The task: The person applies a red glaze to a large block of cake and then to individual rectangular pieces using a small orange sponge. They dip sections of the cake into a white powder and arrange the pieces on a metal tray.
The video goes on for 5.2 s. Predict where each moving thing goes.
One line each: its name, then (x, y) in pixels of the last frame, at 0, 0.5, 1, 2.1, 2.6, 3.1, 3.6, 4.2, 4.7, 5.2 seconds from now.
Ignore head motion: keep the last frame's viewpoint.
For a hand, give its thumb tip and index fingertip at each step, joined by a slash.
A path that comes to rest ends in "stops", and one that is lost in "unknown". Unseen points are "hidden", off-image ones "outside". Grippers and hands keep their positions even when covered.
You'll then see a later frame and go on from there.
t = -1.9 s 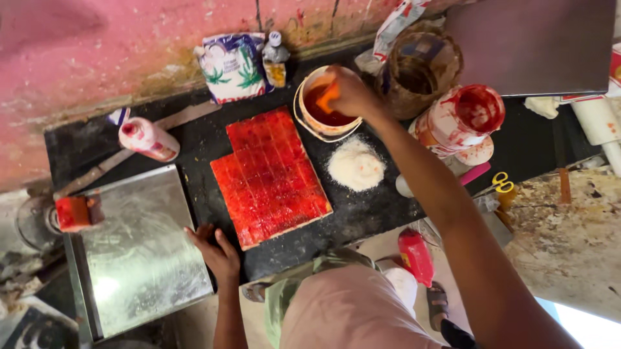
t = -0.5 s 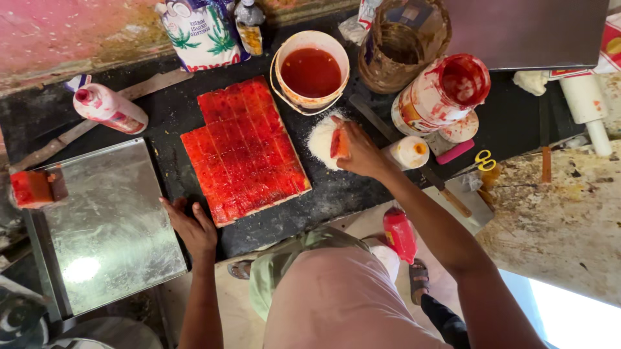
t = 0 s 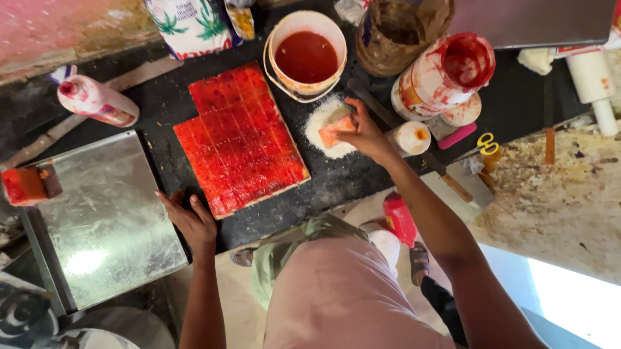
red-glazed cake piece: (337, 131) (324, 122) (56, 178) (39, 183) stops
red-glazed cake piece: (199, 97) (199, 97) (199, 97) (199, 97) (202, 95) (181, 91) (256, 43) (310, 53) (299, 51) (314, 25)
left hand: (193, 197)/(156, 192) (189, 214)/(153, 206) (90, 278)/(46, 279) (98, 275)/(57, 270) (203, 210)/(169, 199) (200, 211)/(168, 198) (195, 213)/(165, 199) (207, 207)/(169, 198) (210, 203)/(171, 195) (258, 90)/(204, 67)
right hand: (335, 133)/(347, 102) (317, 132)/(327, 92) (40, 200)/(30, 166) (91, 184)/(83, 165) (174, 97)/(191, 83) (175, 114)/(161, 66) (245, 66)/(246, 5) (304, 47)/(305, 23) (300, 58)/(298, 26) (328, 22)/outside

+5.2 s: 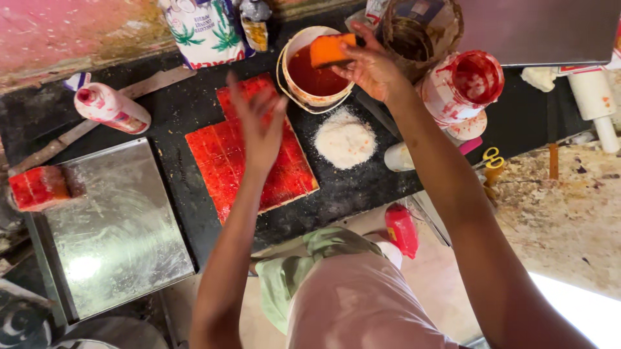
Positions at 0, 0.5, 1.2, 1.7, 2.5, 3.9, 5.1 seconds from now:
red-glazed cake piece: (332, 49) (327, 48) (317, 71) (325, 56) (350, 153) (338, 146) (69, 175)
left hand: (280, 108)/(231, 84) (318, 48)/(267, 42) (203, 213)/(163, 208) (205, 212)/(167, 207) (204, 213)/(169, 203) (197, 215)/(160, 207) (101, 279)/(64, 277)
right hand: (347, 48)/(352, 23) (313, 71)/(331, 9) (316, 75)/(319, 52) (329, 72)/(327, 25) (355, 163)/(343, 119) (339, 149)/(351, 123) (72, 199)/(49, 161)

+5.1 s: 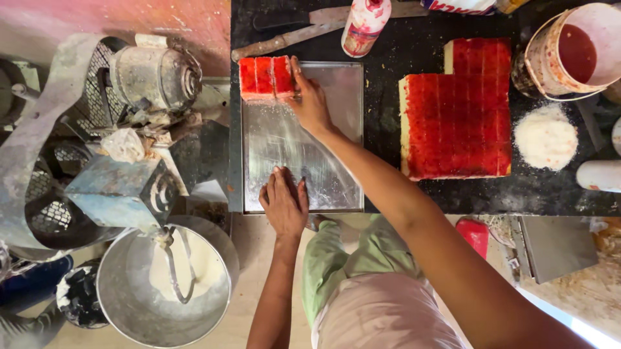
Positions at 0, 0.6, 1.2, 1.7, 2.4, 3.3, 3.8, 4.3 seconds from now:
red-glazed cake piece: (459, 56) (459, 56) (442, 46) (490, 31) (564, 66) (534, 61) (610, 41) (576, 140)
left hand: (302, 184)/(275, 169) (314, 187)/(285, 165) (418, 167)/(396, 144) (414, 165)/(388, 143) (419, 159)/(397, 137) stops
right hand: (286, 101)/(296, 58) (378, 86)/(381, 76) (432, 41)/(440, 28) (497, 38)/outside (552, 74)/(575, 34) (529, 70)/(552, 34) (617, 42)/outside (570, 148)/(596, 112)

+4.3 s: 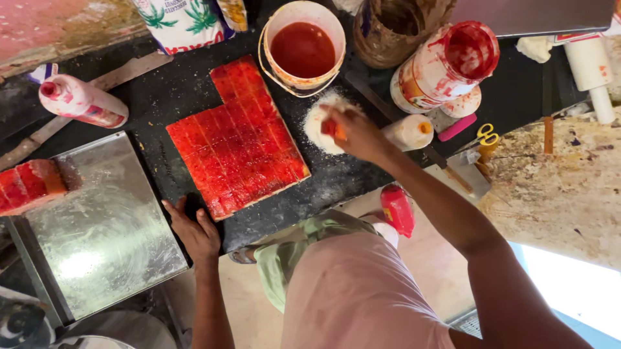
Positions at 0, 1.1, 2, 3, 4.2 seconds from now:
red-glazed cake piece: (334, 127) (343, 118) (172, 173) (56, 177) (59, 174)
red-glazed cake piece: (223, 83) (223, 83) (223, 83) (223, 83) (206, 81)
left hand: (202, 210)/(163, 202) (201, 206)/(164, 198) (142, 264)/(101, 257) (139, 269)/(99, 258) (193, 212)/(159, 202)
right hand: (333, 136)/(320, 102) (337, 127)/(347, 97) (174, 170)/(169, 138) (81, 200)/(60, 152) (186, 93)/(198, 68)

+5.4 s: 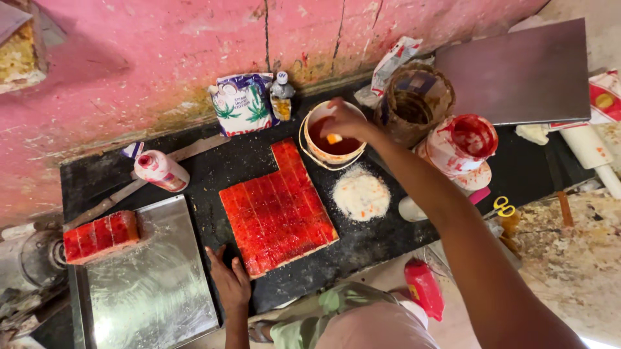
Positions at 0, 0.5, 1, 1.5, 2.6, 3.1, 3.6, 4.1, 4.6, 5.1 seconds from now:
red-glazed cake piece: (334, 136) (327, 131) (329, 133) (333, 134) (358, 189) (361, 188) (355, 188) (221, 206) (127, 233) (128, 230)
left hand: (235, 257)/(205, 247) (235, 256)/(205, 246) (236, 256)/(205, 245) (236, 257)/(206, 247) (235, 253)/(206, 242) (234, 252)/(205, 241) (237, 252)/(207, 240) (173, 308)/(143, 297) (162, 319)/(133, 308) (169, 318)/(141, 304)
right hand: (325, 135)/(329, 109) (328, 132)/(323, 115) (328, 141)/(325, 113) (329, 139)/(327, 118) (359, 204)/(353, 173) (355, 199)/(357, 169) (356, 190)/(362, 167) (230, 208)/(228, 185) (140, 252)/(138, 215) (141, 242)/(136, 206)

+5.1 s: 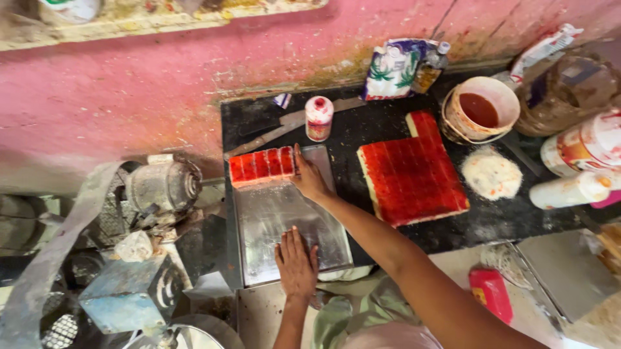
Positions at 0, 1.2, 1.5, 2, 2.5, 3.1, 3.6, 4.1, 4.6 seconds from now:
red-glazed cake piece: (415, 125) (396, 121) (469, 95) (463, 110) (457, 115) (472, 108) (486, 115) (491, 179) (479, 175)
left hand: (314, 246)/(292, 228) (374, 225)/(348, 208) (374, 220)/(346, 203) (374, 218)/(346, 202) (377, 216)/(349, 201) stops
right hand: (291, 176)/(297, 143) (397, 136)/(393, 98) (476, 95)/(476, 72) (466, 113)/(473, 95) (466, 117)/(467, 99) (479, 105)/(482, 91) (491, 115)/(507, 75) (504, 187)/(499, 150) (489, 189)/(488, 154)

